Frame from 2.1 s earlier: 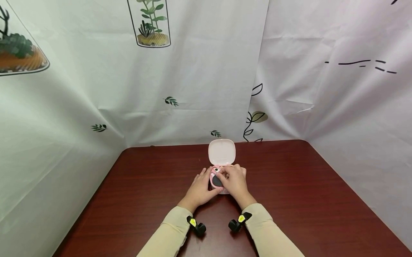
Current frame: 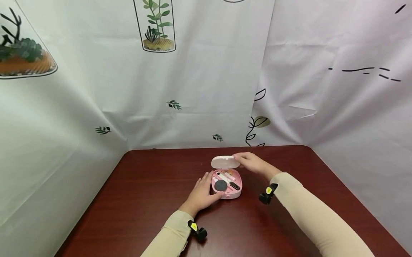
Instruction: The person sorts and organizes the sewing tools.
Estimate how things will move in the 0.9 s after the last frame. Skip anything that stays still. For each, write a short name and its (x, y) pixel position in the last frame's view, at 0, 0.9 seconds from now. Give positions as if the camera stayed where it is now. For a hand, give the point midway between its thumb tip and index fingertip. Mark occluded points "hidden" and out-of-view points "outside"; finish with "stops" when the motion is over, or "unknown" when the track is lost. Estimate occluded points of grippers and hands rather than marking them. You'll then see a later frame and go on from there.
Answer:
right hand: (230, 159) (230, 183)

